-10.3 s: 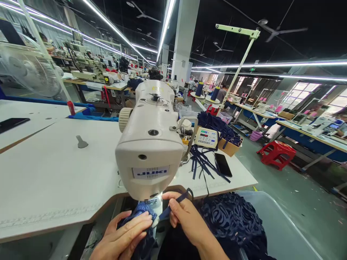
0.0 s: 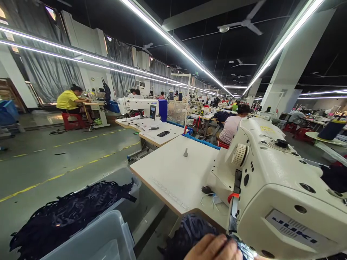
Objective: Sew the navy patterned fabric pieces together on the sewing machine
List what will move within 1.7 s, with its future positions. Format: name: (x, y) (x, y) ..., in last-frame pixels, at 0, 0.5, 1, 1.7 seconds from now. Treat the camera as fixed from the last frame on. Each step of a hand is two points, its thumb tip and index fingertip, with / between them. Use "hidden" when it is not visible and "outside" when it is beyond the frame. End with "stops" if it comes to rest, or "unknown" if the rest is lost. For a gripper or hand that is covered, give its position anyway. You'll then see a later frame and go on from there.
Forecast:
navy patterned fabric piece: (192, 233) outside (233, 253) (232, 251)
left hand: outside/(228, 241) outside unknown

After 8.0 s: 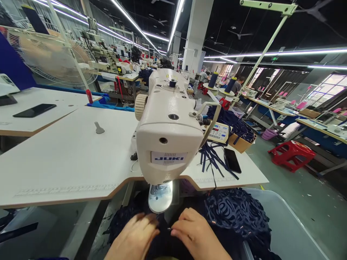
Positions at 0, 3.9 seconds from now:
navy patterned fabric piece: (155, 235) (153, 202)
left hand: (155, 230)/(160, 228) (166, 206)/(169, 192)
right hand: (171, 233)/(171, 238) (170, 175)/(166, 176)

